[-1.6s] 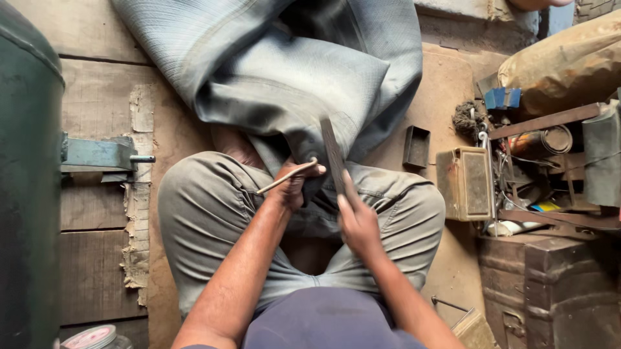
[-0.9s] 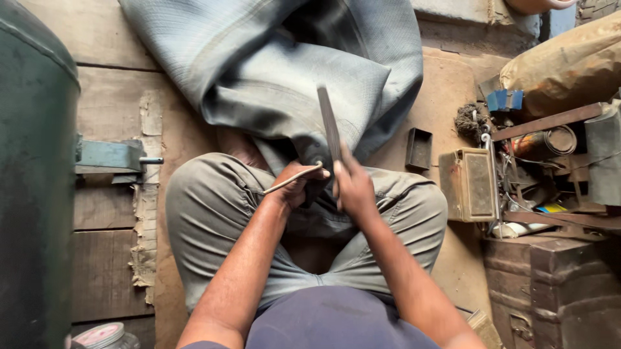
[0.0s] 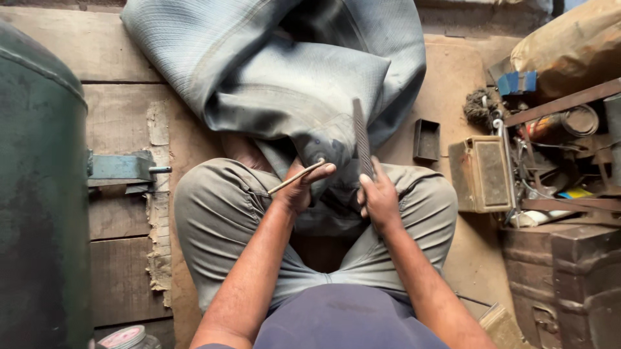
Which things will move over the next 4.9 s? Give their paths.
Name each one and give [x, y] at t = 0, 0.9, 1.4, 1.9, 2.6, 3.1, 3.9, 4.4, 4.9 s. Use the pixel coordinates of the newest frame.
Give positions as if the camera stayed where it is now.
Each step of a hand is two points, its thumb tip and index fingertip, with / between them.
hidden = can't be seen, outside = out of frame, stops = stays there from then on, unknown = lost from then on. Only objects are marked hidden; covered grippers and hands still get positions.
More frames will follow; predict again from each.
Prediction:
metal rasp file: [364, 150] [354, 188] [371, 155] [358, 159] [364, 141] [368, 136] [366, 140] [363, 143] [364, 145]
large grey rubber inner tube: [301, 78] [318, 82] [321, 75] [318, 75] [349, 75] [348, 73] [360, 75] [333, 74] [328, 72]
left hand: [330, 170]/[325, 145] [297, 141]/[331, 143] [333, 165]/[326, 146] [329, 171]/[327, 150] [349, 179]/[348, 161] [338, 160]/[335, 157] [352, 160]/[345, 156] [328, 191]/[310, 183] [344, 159]/[342, 154]
right hand: [364, 177]/[369, 163] [355, 223]/[358, 214] [366, 189]/[363, 183] [348, 183]/[350, 184] [352, 163]/[354, 163] [354, 160]/[356, 163] [354, 161]/[356, 165] [354, 167]/[354, 165] [362, 163]/[363, 142]

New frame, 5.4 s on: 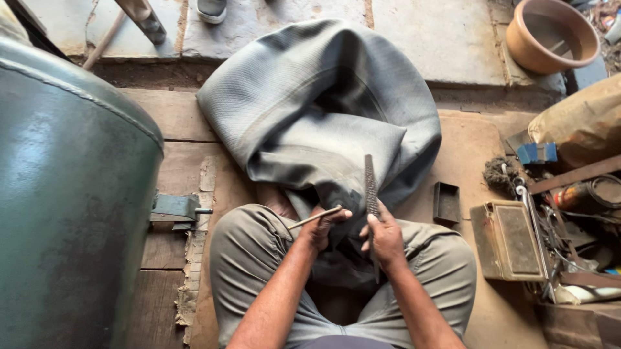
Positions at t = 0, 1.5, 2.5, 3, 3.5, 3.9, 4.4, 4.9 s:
metal rasp file: [372, 204] [349, 205] [359, 231] [361, 214] [356, 183] [340, 180] [348, 198] [357, 220]
large grey rubber inner tube: [325, 138] [316, 134] [313, 133] [311, 132] [315, 133] [315, 136] [317, 135] [320, 133]
left hand: [350, 213]/[350, 210] [339, 213]/[337, 202] [339, 211]/[338, 203] [341, 213]/[341, 212] [340, 214]/[341, 213] [339, 214]/[339, 208] [341, 214]/[341, 211] [345, 214]/[344, 211]
right hand: [371, 216]/[373, 198] [353, 229]/[357, 205] [366, 254]/[369, 227] [366, 243]/[370, 220] [361, 210]/[365, 187] [347, 204]/[351, 180] [354, 225]/[358, 201] [363, 245]/[366, 219]

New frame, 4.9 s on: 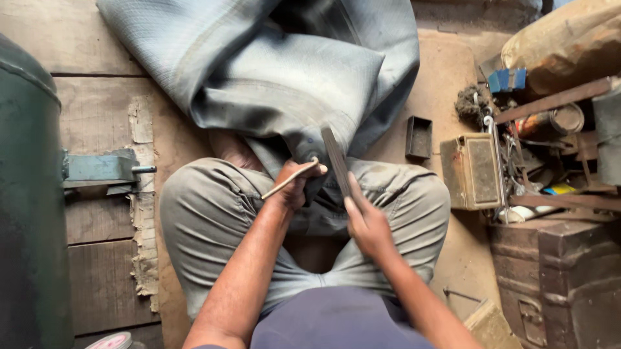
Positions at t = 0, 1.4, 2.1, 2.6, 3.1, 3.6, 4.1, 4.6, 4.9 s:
metal rasp file: [341, 174] [341, 117] [346, 143] [335, 128] [330, 132] [337, 138] [341, 176] [349, 189] [333, 123]
right hand: [348, 201]/[351, 173] [347, 142]/[353, 116] [353, 172]/[357, 144] [342, 155]/[346, 129] [338, 157]/[342, 130] [343, 165]/[347, 141] [347, 200]/[351, 174] [356, 212]/[358, 185] [339, 152]/[344, 127]

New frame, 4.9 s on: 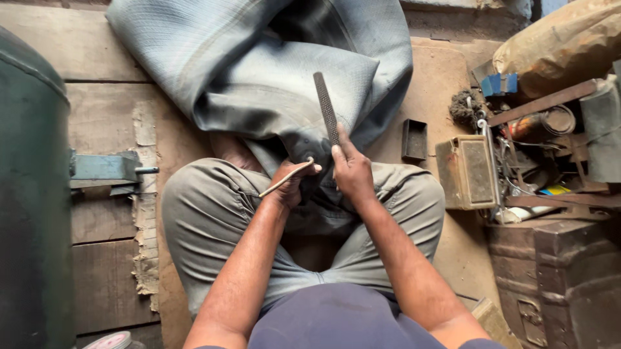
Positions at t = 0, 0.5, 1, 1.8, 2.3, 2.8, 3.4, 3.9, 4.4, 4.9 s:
metal rasp file: [330, 119] [325, 133] [338, 160] [336, 120] [336, 122] [339, 145] [338, 141] [345, 175] [351, 181] [353, 174]
right hand: [335, 147]/[341, 123] [333, 159]/[338, 134] [344, 187]/[347, 161] [342, 146]/[346, 121] [342, 148]/[349, 123] [344, 174]/[348, 151] [346, 170]/[350, 146] [352, 204]/[354, 179] [357, 209]/[358, 182] [362, 201]/[363, 175]

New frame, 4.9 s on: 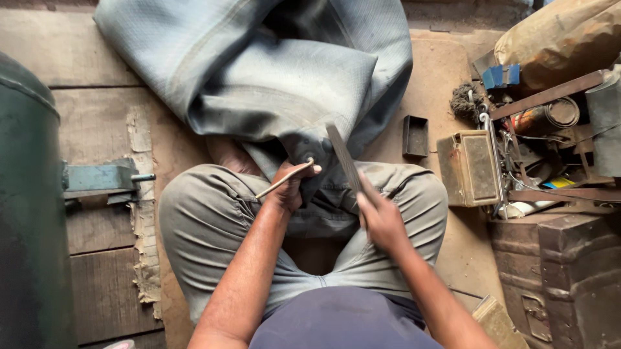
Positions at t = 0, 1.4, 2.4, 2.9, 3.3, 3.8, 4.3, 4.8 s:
metal rasp file: [350, 171] [335, 166] [341, 152] [336, 124] [323, 140] [336, 167] [348, 185] [347, 182]
left hand: [319, 168]/[320, 153] [319, 169]/[319, 157] [319, 170]/[318, 169] [317, 172]/[318, 168] [317, 170]/[317, 163] [318, 171]/[319, 169] [318, 171]/[319, 172] [320, 175]/[324, 166]
right hand: [360, 198]/[361, 172] [342, 192]/[347, 164] [352, 184]/[354, 157] [344, 151]/[348, 125] [334, 173]/[337, 147] [342, 194]/[345, 166] [354, 214]/[356, 186] [357, 211]/[357, 187]

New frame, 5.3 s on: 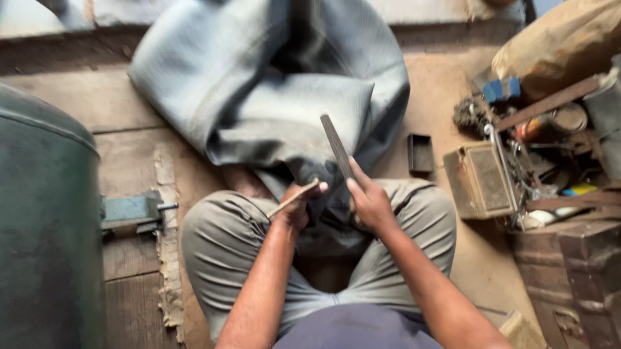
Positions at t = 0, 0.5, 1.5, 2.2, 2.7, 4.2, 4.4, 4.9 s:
metal rasp file: [343, 159] [332, 130] [335, 138] [356, 193] [344, 168] [331, 148] [334, 147] [333, 137]
large grey rubber inner tube: [289, 102] [299, 94] [306, 91] [295, 96] [287, 99] [286, 100] [279, 102] [282, 104]
right hand: [351, 185]/[351, 161] [342, 158]/[341, 135] [348, 159]/[342, 143] [369, 221]/[365, 195] [357, 195]/[356, 170] [340, 172]/[342, 147] [344, 170]/[343, 146] [339, 163]/[339, 140]

